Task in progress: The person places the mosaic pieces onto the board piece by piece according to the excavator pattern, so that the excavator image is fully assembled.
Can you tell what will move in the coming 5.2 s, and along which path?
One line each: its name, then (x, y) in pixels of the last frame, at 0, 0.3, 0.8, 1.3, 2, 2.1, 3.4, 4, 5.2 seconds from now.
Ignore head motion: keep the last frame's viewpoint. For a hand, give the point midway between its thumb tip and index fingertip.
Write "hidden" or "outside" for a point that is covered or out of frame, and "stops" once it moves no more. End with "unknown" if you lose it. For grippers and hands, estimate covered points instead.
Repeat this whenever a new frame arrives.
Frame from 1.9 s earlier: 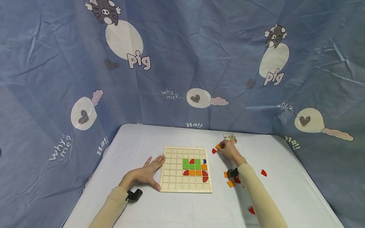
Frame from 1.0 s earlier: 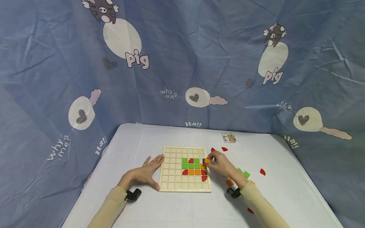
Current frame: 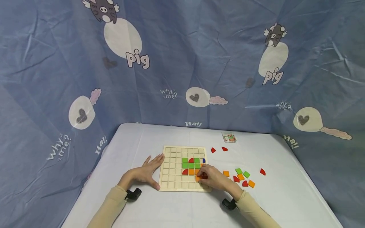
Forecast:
orange square tile: (226, 174) (226, 174) (226, 174) (226, 173) (211, 173) (205, 174) (192, 178) stops
red quarter-circle tile: (213, 150) (213, 150) (213, 150) (213, 150) (213, 150) (213, 150) (213, 150) (214, 150) (200, 161)
right hand: (194, 179) (194, 179) (216, 172) (221, 174) (208, 174) (202, 175) (189, 173) (210, 151) (195, 162)

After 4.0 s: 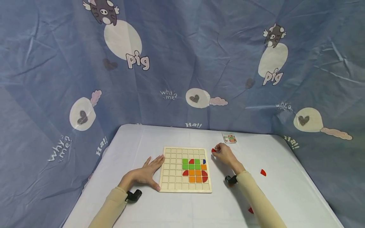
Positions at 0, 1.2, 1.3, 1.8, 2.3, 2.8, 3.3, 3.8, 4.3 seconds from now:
red quarter-circle tile: (214, 151) (200, 162) (195, 167) (184, 179) stops
right hand: (210, 151) (195, 163) (191, 167) (181, 181) (182, 179) (181, 179) (204, 152) (221, 150) (221, 151)

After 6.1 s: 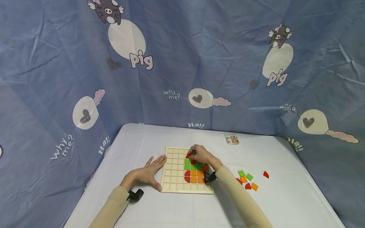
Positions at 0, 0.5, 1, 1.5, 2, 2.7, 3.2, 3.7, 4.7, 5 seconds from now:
orange square tile: (254, 187) (254, 187) (254, 187) (254, 187) (255, 186) (255, 185) (254, 184) (244, 175) (194, 156) (193, 157)
right hand: (185, 156) (184, 156) (183, 156) (187, 155) (220, 165) (251, 186) (251, 185) (239, 175) (190, 157) (189, 156)

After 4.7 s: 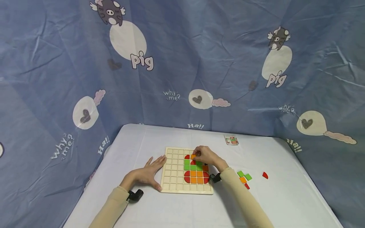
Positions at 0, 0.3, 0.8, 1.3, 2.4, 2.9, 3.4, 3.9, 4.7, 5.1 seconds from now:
red quarter-circle tile: (265, 175) (265, 175) (265, 175) (265, 175) (265, 172) (232, 159) (202, 155) (199, 157) stops
right hand: (190, 157) (189, 157) (195, 156) (229, 161) (258, 174) (226, 160) (197, 156) (194, 157) (202, 157) (227, 165)

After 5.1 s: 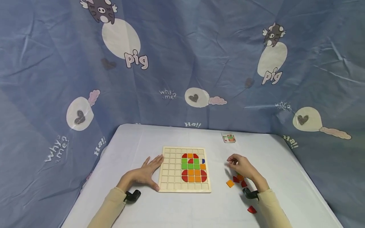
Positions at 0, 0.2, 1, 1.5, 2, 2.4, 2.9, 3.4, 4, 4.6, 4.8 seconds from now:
orange square tile: (240, 177) (240, 177) (238, 176) (235, 174) (203, 162) (182, 161) (177, 161) stops
right hand: (224, 163) (233, 169) (234, 176) (231, 175) (200, 164) (178, 162) (174, 161) (174, 162) (199, 160) (232, 170) (233, 170)

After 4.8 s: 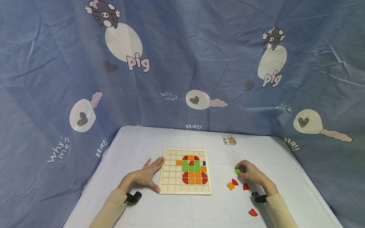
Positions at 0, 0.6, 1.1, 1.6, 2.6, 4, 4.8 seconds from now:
green square tile: (238, 171) (233, 168) (196, 161) (173, 162) stops
red quarter-circle tile: (246, 187) (246, 187) (246, 187) (246, 187) (246, 187) (245, 187) (208, 169)
right hand: (233, 172) (229, 170) (192, 162) (170, 163) (177, 161) (242, 188) (206, 170)

